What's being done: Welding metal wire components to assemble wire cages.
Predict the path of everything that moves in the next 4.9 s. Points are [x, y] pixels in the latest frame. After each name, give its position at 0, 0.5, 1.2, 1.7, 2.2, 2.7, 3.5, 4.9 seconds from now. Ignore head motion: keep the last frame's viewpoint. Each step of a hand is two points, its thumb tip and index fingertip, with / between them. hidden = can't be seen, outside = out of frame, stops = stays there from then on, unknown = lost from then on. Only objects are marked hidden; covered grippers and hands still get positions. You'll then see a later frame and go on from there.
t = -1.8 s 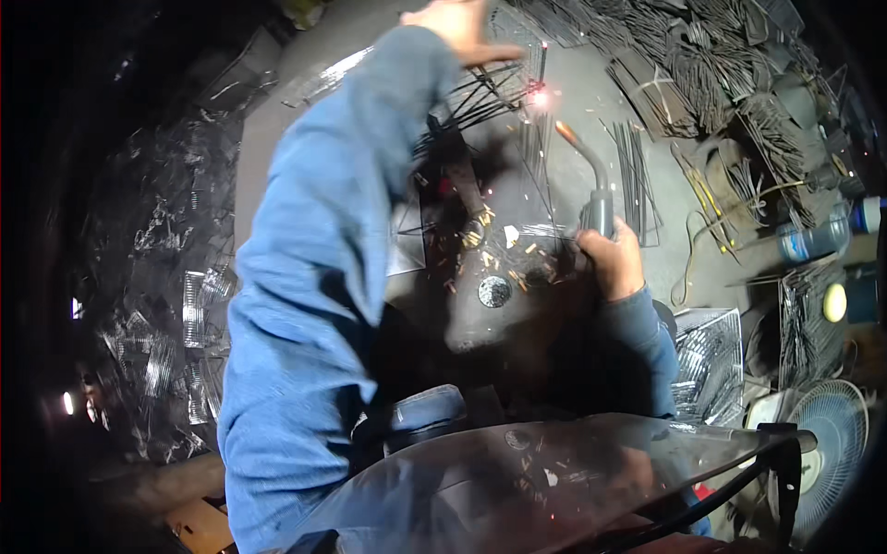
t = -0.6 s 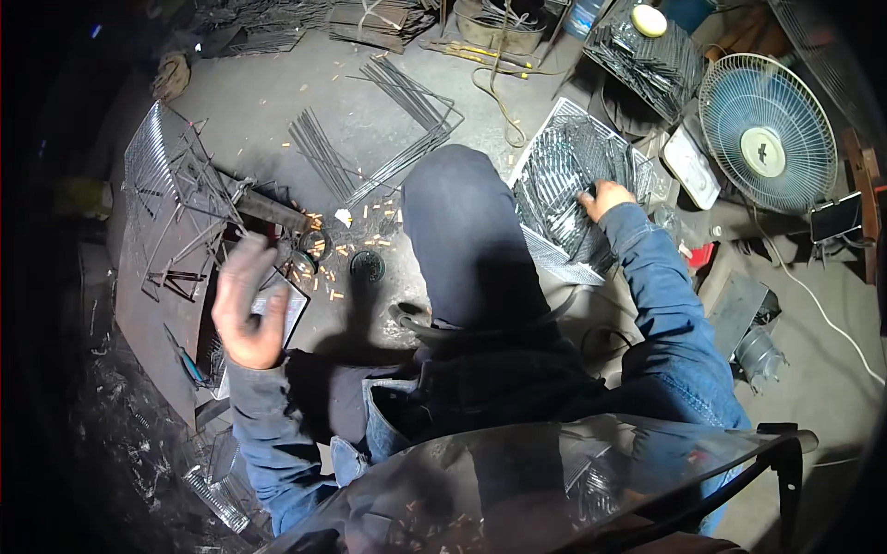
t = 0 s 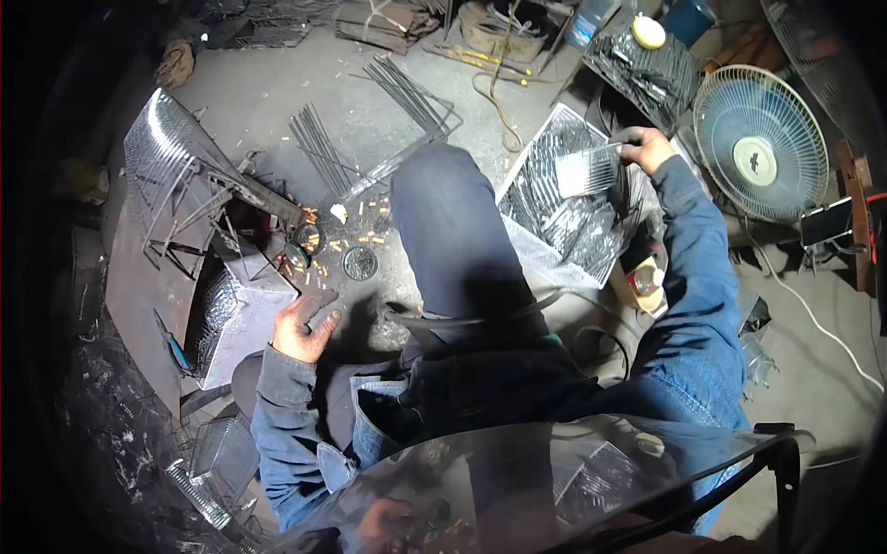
welding torch: [416, 321] [416, 321] [416, 321] [416, 321] hidden hidden hidden [308, 211]
long wire basket: [164, 143] [164, 143] [164, 143] [164, 143] [164, 143] [170, 145] [176, 147] [198, 167]
small wire end panel: [589, 169] [310, 162] [206, 196] [203, 207] [217, 178] [216, 189] [220, 195] [204, 233]
left hand: [337, 316]/[331, 293] [311, 259]/[286, 208] [180, 220]/[157, 183] [178, 248]/[148, 240] [189, 212]/[157, 194] [197, 193]/[164, 161] [225, 189]/[182, 148] [205, 217]/[164, 167]
right hand: [617, 151]/[610, 144] [366, 97]/[350, 94] [236, 148]/[241, 133] [243, 159]/[242, 149] [250, 133]/[253, 123] [246, 157]/[244, 148] [243, 179]/[241, 170] [355, 217]/[352, 224]

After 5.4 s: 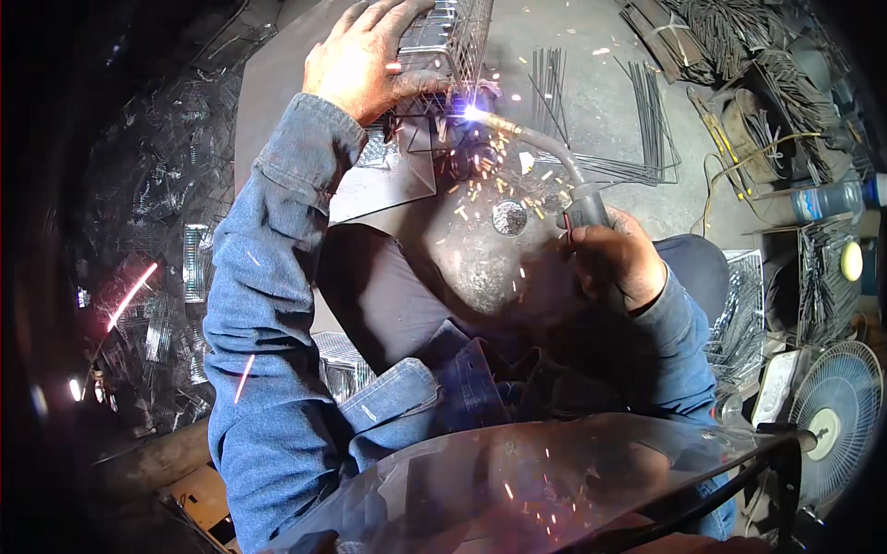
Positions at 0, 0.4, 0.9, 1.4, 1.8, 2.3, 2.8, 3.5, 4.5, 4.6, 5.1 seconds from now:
welding torch: [586, 202] [583, 203] [600, 194] [597, 187] [593, 190] [719, 93] [664, 90] [656, 84] [664, 109] stops
long wire basket: [446, 30] [443, 27] [447, 5] outside outside outside outside outside outside stops
small wire end panel: [427, 86] [421, 86] [427, 79] [430, 78] [481, 56] [549, 36] outside outside outside stops
rotating metal rod jig: hidden hidden hidden hidden hidden [487, 69] [540, 27] stops
left hand: [431, 79]/[432, 2] [430, 78]/[426, 1] [445, 85]/[430, 2] [434, 80]/[411, 8] unknown
right hand: [583, 233]/[568, 226] [576, 232]/[564, 226] [588, 243]/[577, 220] [574, 231]/[571, 218] [575, 233]/[570, 215] [699, 111]/[685, 109] [642, 122]/[640, 119] [633, 117]/[638, 109] [646, 138]/[645, 130] [642, 136]/[641, 129] [639, 132]/[637, 122]

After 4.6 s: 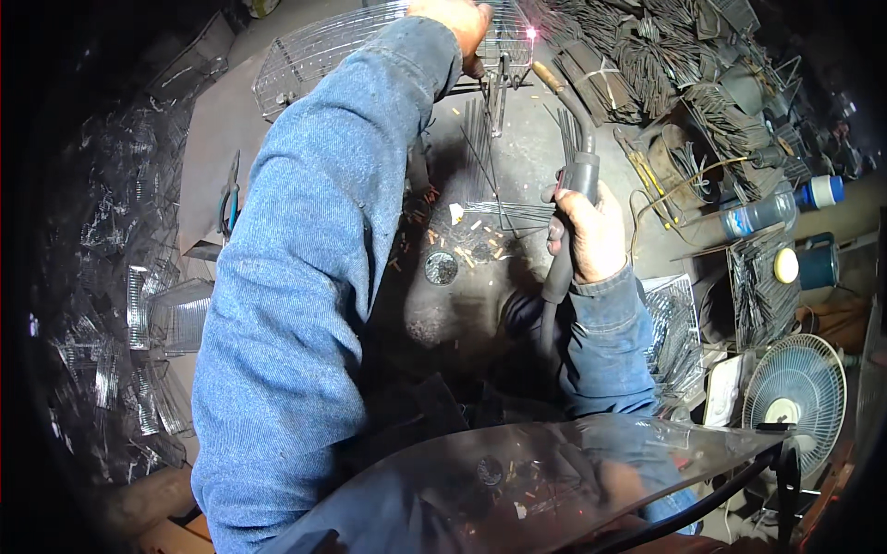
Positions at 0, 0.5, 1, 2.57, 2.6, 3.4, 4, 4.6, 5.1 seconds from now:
welding torch: [583, 170] [579, 169] [572, 171] hidden hidden [519, 288] [494, 297] [468, 318] [433, 322]
long wire basket: hidden hidden hidden [201, 323] [201, 323] [201, 323] [203, 326] [101, 267] [353, 30]
left hand: [473, 69]/[480, 17] [467, 27]/[466, 14] [463, 50]/[479, 9] unknown
right hand: [564, 194]/[564, 185] [562, 189]/[560, 179] [552, 190]/[553, 184] [551, 178]/[546, 173] [553, 178]/[547, 173] [505, 325]/[501, 318] [479, 338]/[476, 331] [439, 346]/[442, 312] [571, 16]/[551, 23]

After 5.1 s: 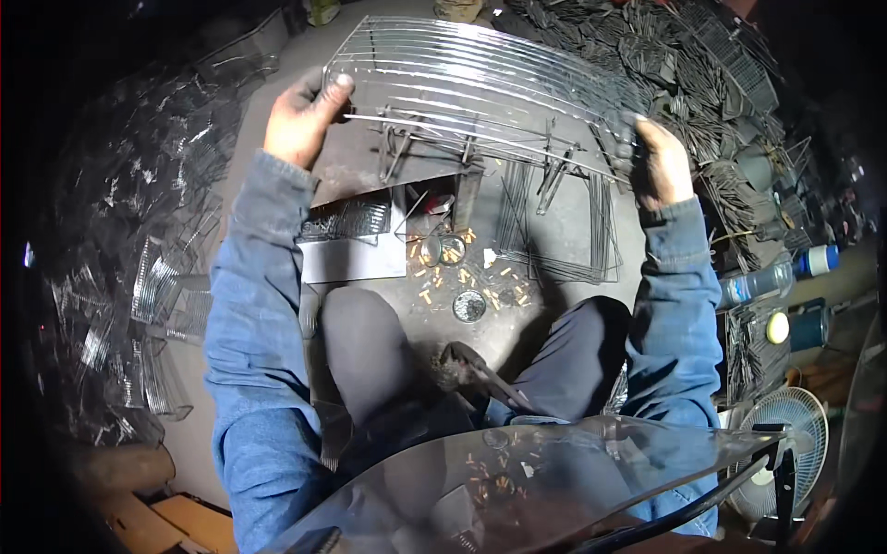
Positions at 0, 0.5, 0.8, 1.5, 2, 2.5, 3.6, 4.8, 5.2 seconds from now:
small wire end panel: hidden hidden hidden hidden hidden [274, 461] [213, 347] [493, 180] [488, 182]
rotating metal rod jig: [478, 150] [478, 150] [478, 150] [478, 150] [480, 160] [451, 137] [503, 164] [486, 155] [486, 155]
left hand: [354, 82]/[356, 84] [382, 73]/[371, 85] [389, 121]/[382, 119] [405, 118]/[393, 118] [287, 346]/[292, 356] [287, 470]/[276, 473] [182, 385]/[178, 377] [487, 186]/[515, 126] unknown
right hand: [640, 116]/[622, 116] [592, 81]/[589, 96] [600, 90]/[601, 103] [604, 99]/[612, 103] [534, 176]/[533, 173] [464, 162]/[471, 158] [552, 184]/[562, 180] [523, 197]/[527, 194] [516, 198]/[520, 194]

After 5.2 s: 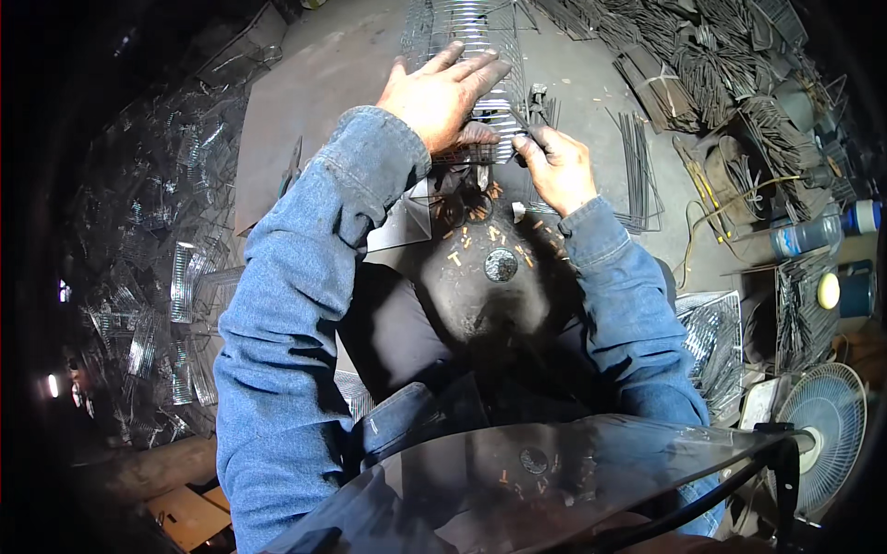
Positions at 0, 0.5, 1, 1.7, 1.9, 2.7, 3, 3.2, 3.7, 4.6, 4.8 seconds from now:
welding torch: hidden hidden [484, 321] [644, 226] [624, 241] [616, 243] [615, 243] [614, 243] [623, 241] [609, 242] [610, 241]
small wire end panel: [485, 130] [482, 126] [480, 125] [477, 124] [475, 125] [472, 123] stops
right hand: [519, 144]/[524, 139] [519, 143]/[524, 136] [490, 328]/[492, 317] [642, 275]/[628, 239] [623, 296]/[611, 257] [616, 298]/[602, 255] [615, 296]/[603, 248] [612, 298]/[601, 253] [625, 300]/[610, 254] [601, 297]/[599, 255] [599, 299]/[597, 250]

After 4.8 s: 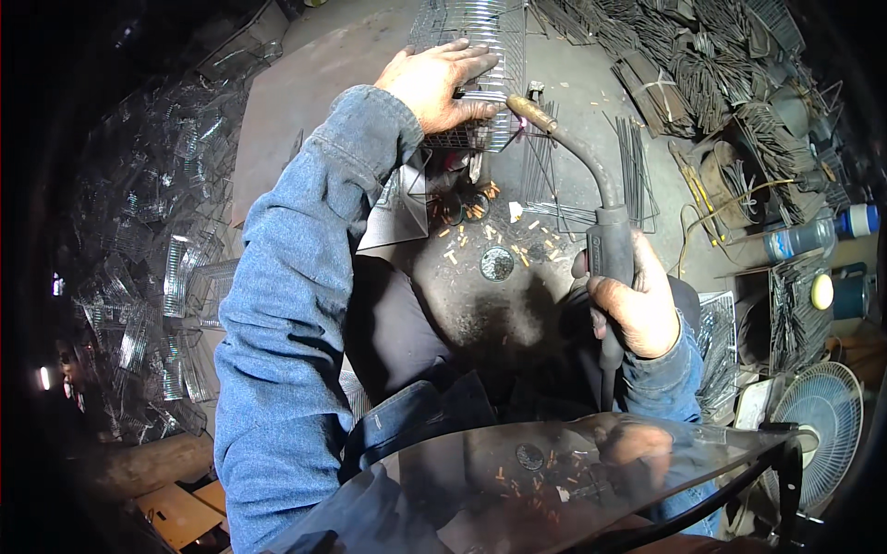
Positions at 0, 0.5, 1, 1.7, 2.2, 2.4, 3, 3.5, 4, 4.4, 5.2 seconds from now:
welding torch: [611, 233] [608, 232] [643, 217] [656, 191] [649, 160] [637, 160] [628, 167] [629, 168] [625, 186] [566, 162] [557, 134]
long wire basket: [471, 35] [473, 35] [477, 35] [474, 31] [457, 44] [458, 41] [453, 44] [453, 45] [462, 43] [463, 44] [489, 49]
small wire end panel: [471, 120] [471, 123] [492, 119] [556, 89] [567, 65] [566, 66] [562, 70] stops
rotating metal rod jig: hidden hidden hidden [494, 116] [522, 89] [522, 89] [522, 89] [522, 89] [522, 89] [504, 97] [510, 95]
left hand: [490, 113]/[493, 59] [487, 115]/[484, 66] [509, 109]/[501, 55] [534, 130]/[566, 44] [542, 88]/[590, 38] [545, 81]/[589, 35] [543, 82]/[569, 40] [538, 71]/[576, 28] [542, 69]/[557, 20] [520, 80]/[550, 31] [518, 79]/[556, 27]
right hand: [602, 288]/[598, 241] [597, 285]/[596, 243] [635, 263]/[627, 229] [645, 223]/[636, 205] [636, 186]/[634, 168] [621, 190]/[621, 168] [613, 199]/[612, 177] [613, 199]/[614, 176] [617, 204]/[605, 196] [568, 170]/[562, 154] [553, 134]/[558, 137]

